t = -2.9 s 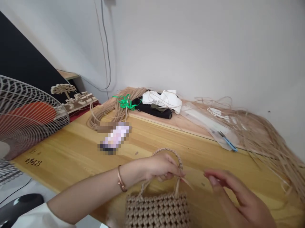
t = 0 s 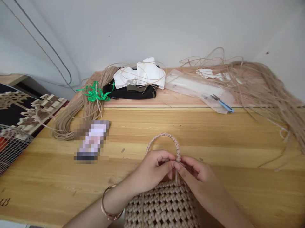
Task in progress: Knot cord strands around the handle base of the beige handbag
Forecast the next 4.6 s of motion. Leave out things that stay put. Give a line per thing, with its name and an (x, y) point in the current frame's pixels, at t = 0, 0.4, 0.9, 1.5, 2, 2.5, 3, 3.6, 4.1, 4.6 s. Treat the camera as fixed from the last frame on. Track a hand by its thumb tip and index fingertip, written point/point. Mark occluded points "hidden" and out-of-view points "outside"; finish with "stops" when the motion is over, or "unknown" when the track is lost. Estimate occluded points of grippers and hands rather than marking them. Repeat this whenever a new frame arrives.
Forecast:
beige woven handbag: (161, 201) (161, 200) (161, 200) (162, 200) (162, 200) (162, 200) (163, 200) (163, 203) (162, 204) (163, 207)
left hand: (177, 163)/(179, 167) (171, 161)/(174, 163) (172, 162)/(174, 164) (175, 162)/(172, 163) (174, 161)/(174, 159) (175, 163)/(172, 159) (176, 168)/(176, 161) (177, 174)/(179, 162) (186, 177)/(178, 170) (177, 177)/(174, 175)
right hand: (175, 164)/(169, 166) (176, 161)/(169, 162) (172, 164)/(168, 159) (174, 166)/(170, 160) (174, 164)/(172, 159) (174, 165)/(172, 159) (174, 167)/(173, 166) (180, 174)/(179, 174) (184, 173)/(179, 174) (185, 174)/(179, 175)

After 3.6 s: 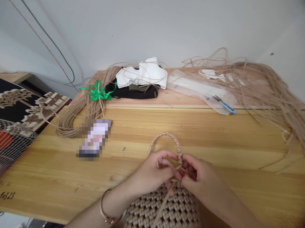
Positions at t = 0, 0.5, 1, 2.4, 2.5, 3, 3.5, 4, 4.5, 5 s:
beige woven handbag: (163, 201) (162, 202) (163, 205) (162, 204) (162, 203) (166, 205) (168, 206) (162, 205) stops
left hand: (177, 173)/(179, 161) (186, 177)/(178, 170) (177, 177)/(174, 175) (175, 166)/(177, 178) (175, 166)/(180, 173) (174, 176)/(175, 179) (176, 172)/(176, 182) (186, 174)/(177, 181) (179, 171)/(179, 171) (181, 171)/(183, 169)
right hand: (180, 173)/(180, 174) (185, 173)/(179, 174) (185, 174)/(179, 175) (183, 165)/(181, 170) (183, 166)/(181, 171) (183, 166)/(181, 169) (184, 167)/(181, 168) (186, 169)/(182, 170) (186, 168)/(182, 170) (187, 169)/(180, 160)

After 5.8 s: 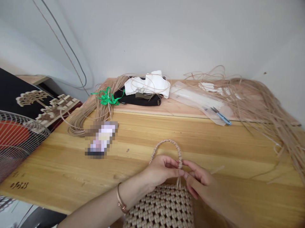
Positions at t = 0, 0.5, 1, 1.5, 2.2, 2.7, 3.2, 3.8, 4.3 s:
beige woven handbag: (160, 203) (159, 204) (161, 197) (161, 196) (160, 199) (159, 195) (159, 194) (155, 194) (159, 194)
left hand: (190, 174)/(181, 169) (185, 176)/(182, 171) (192, 178)/(182, 174) (193, 179)/(182, 170) (189, 175)/(181, 170) (189, 170)/(182, 166) (187, 166)/(179, 166) stops
right hand: (182, 170)/(178, 161) (189, 170)/(191, 181) (194, 173)/(187, 173) (190, 170)/(188, 168) (187, 174)/(183, 172) (186, 166)/(185, 176) (191, 169)/(187, 160) (175, 188)/(165, 177) (188, 163)/(186, 157)

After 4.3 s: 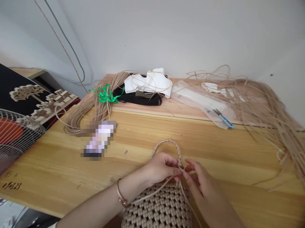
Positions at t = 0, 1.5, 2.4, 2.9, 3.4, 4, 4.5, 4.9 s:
beige woven handbag: (157, 201) (158, 203) (158, 207) stops
left hand: (189, 172)/(184, 175) (182, 179)/(177, 174) (182, 177)/(179, 174) (182, 177)/(180, 174) (182, 179)/(182, 176) (179, 179)/(184, 167) (179, 178)/(178, 185) (175, 171)/(178, 175)
right hand: (189, 170)/(186, 162) (188, 174)/(186, 177) (193, 180)/(185, 174) (186, 179)/(181, 173) (182, 172)/(179, 170) (179, 176)/(176, 171) (180, 176)/(173, 172) (180, 175)/(178, 180)

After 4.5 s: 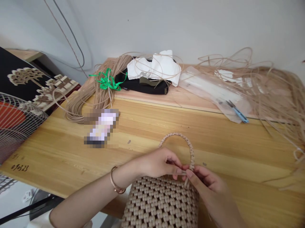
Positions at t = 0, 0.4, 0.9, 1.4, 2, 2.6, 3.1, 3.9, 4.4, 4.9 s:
left hand: (185, 173)/(183, 180) (182, 165)/(185, 170) (182, 168)/(179, 175) (183, 177)/(182, 180) (183, 175)/(185, 182) (200, 204)/(195, 195) (190, 180)/(183, 187) (178, 171)/(171, 175) (191, 178)/(184, 177) (192, 176)/(183, 181)
right hand: (186, 170)/(178, 165) (186, 169)/(183, 173) (187, 167)/(182, 166) (189, 167)/(184, 165) (189, 168)/(185, 168) (189, 168)/(186, 169) (189, 181)/(184, 171) (191, 174)/(190, 179) (191, 176)/(190, 179) (191, 177)/(189, 172)

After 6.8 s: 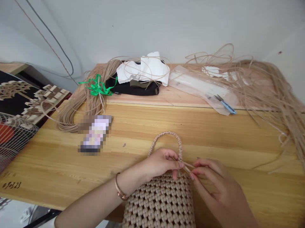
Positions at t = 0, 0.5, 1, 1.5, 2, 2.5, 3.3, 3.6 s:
beige woven handbag: (159, 196) (160, 198) (162, 198) (162, 198) (163, 199) (162, 201) stops
left hand: (188, 166)/(181, 167) (189, 164)/(182, 169) (185, 165)/(183, 173) (186, 166)/(183, 175) (185, 169)/(185, 175) (184, 174)/(184, 181) (179, 174)/(183, 176) (188, 172)/(185, 178)
right hand: (195, 175)/(192, 176) (189, 184)/(180, 182) (187, 171)/(183, 164) (192, 169)/(183, 166) (191, 169)/(187, 176) (188, 171)/(188, 182) (188, 172)/(181, 177) (188, 172)/(182, 177)

